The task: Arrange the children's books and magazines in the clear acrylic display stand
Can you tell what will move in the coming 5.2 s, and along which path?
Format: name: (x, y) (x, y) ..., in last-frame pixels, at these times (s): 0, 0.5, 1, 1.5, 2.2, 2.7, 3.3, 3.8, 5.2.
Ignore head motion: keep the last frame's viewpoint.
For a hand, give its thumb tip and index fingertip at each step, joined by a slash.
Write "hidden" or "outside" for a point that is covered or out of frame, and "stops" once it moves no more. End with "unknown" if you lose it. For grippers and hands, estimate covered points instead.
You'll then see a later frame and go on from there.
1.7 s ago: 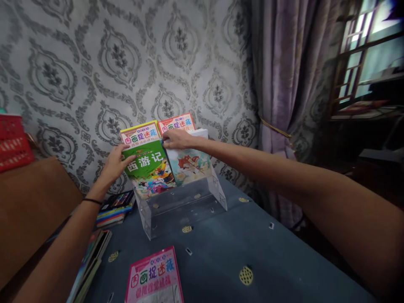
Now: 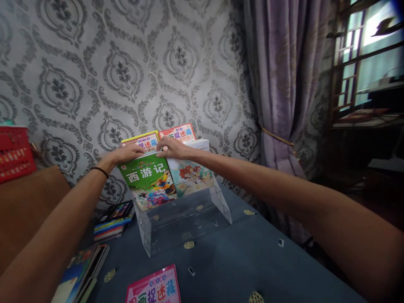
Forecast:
right hand: (157, 155)/(156, 153) (158, 155)/(159, 152) (160, 157)/(159, 149) (160, 158)/(159, 151) (162, 158)/(160, 153) (162, 158)/(160, 152) (163, 158)/(162, 153) (181, 156)/(177, 143) (208, 140)/(205, 146)

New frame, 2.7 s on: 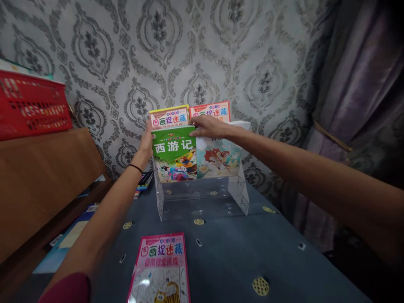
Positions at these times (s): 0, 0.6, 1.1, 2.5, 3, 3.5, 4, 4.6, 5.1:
green Journey to the West book bundle: (175, 155) (172, 156) (174, 156) (193, 153) stops
right hand: (190, 136)/(189, 130) (191, 137)/(191, 131) (211, 137)/(210, 123) (251, 123)/(244, 130) (249, 121)/(244, 129) (245, 119)/(240, 127) (247, 130)/(248, 131) (252, 116)/(242, 134) (236, 130)/(231, 132)

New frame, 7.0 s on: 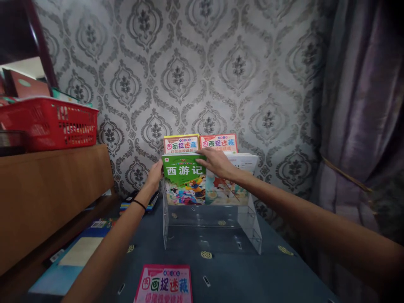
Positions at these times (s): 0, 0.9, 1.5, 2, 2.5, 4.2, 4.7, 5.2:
green Journey to the West book bundle: (185, 179) (168, 180) (167, 180) (170, 180) (173, 180) (183, 178) (195, 181) (203, 172)
blue Andersen fairy tales book bundle: hidden hidden hidden hidden hidden (127, 125) (167, 153) (179, 165)
left hand: (165, 157)/(169, 163) (162, 160)/(166, 158) (165, 169)/(162, 165) (162, 172)/(164, 166) (164, 168)/(167, 167) (93, 97)/(93, 112) (144, 132)/(147, 139) (155, 146)/(158, 150)
right hand: (198, 159)/(195, 153) (194, 161)/(180, 156) (190, 165)/(180, 158) (184, 164)/(173, 157) (183, 167)/(174, 160) (188, 158)/(188, 154) (190, 155)/(188, 157) (191, 143)/(191, 144)

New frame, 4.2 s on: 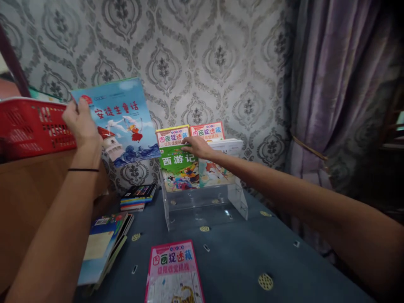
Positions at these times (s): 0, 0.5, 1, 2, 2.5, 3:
green Journey to the West book bundle: (180, 167) (190, 168) (196, 159) (195, 154) hidden hidden
blue Andersen fairy tales book bundle: (121, 122) (163, 146) (174, 155) (175, 155) (180, 158) (179, 162)
left hand: (83, 97)/(85, 111) (139, 128)/(142, 134) (151, 140)/(154, 144) (155, 140)/(157, 141) (163, 140)/(163, 142) (163, 148)/(162, 149)
right hand: (182, 149)/(181, 145) (183, 146)/(182, 147) (184, 134)/(183, 136) (193, 175)/(187, 174) (190, 182)/(188, 183) (198, 177)/(193, 178)

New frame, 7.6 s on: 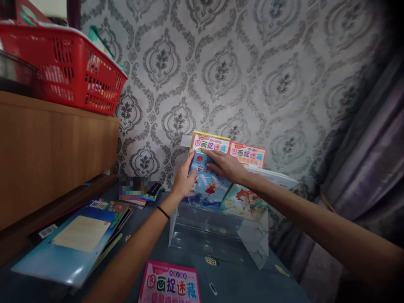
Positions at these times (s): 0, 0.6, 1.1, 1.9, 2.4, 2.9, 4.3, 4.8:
white Journey to the West book bundle: (249, 196) (249, 196) (249, 196) (249, 196) (249, 196) (253, 194) (263, 196) (272, 198)
blue Andersen fairy tales book bundle: (209, 183) (207, 182) (206, 182) (208, 183) (208, 183) (208, 183) (220, 186) (233, 187)
left hand: (195, 169)/(196, 152) (190, 187)/(189, 172) (186, 193)/(187, 180) (178, 212)/(178, 203) (221, 194)/(220, 182) (248, 172)/(246, 168) (245, 155)/(237, 151) (222, 194)/(216, 186)
right hand: (206, 163)/(200, 149) (206, 163)/(200, 149) (205, 163)/(200, 150) (210, 236)/(198, 227) (274, 218)/(272, 203) (293, 181)/(277, 176) (301, 187)/(280, 185) (298, 213)/(282, 212)

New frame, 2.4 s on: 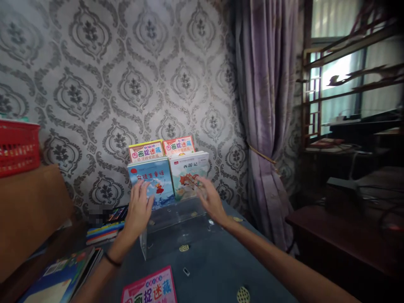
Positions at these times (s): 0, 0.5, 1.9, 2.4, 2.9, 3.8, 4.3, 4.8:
left hand: (152, 193)/(152, 183) (175, 163)/(174, 160) (161, 153)/(160, 152) (145, 194)/(146, 189) (168, 177)/(170, 171) (146, 168)/(143, 155) (130, 174)/(130, 167) (134, 174)/(134, 168)
right hand: (198, 189)/(195, 178) (203, 155)/(198, 155) (208, 157)/(202, 161) (212, 176)/(208, 180) (210, 169)/(208, 163) (206, 169)/(204, 162) (171, 164)/(170, 157) (162, 172)/(167, 162)

